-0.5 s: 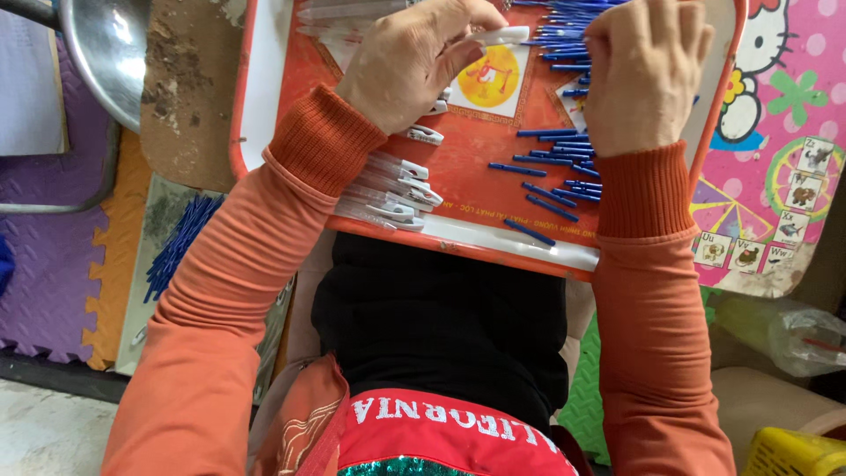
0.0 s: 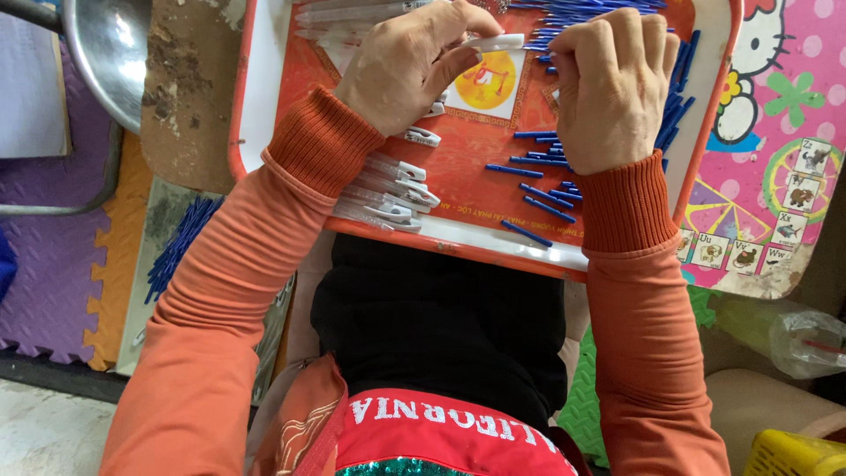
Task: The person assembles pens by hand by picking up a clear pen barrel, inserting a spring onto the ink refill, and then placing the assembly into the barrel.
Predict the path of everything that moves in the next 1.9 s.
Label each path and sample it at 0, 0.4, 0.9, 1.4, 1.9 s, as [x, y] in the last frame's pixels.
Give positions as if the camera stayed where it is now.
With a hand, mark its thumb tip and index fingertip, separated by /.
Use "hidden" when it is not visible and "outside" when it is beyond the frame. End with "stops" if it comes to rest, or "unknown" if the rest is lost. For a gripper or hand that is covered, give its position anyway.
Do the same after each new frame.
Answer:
blue ink refill: [542, 48] [544, 50] [570, 44] [624, 37] [560, 68]
left hand: [479, 51]/[495, 36] [482, 52]/[493, 40] [476, 59]/[499, 42] [476, 53]/[499, 36] [474, 38]/[493, 19]
right hand: [565, 38]/[568, 56] [572, 35]/[565, 57] [566, 37]/[575, 27] [613, 28]/[619, 11] [526, 113]/[543, 72]

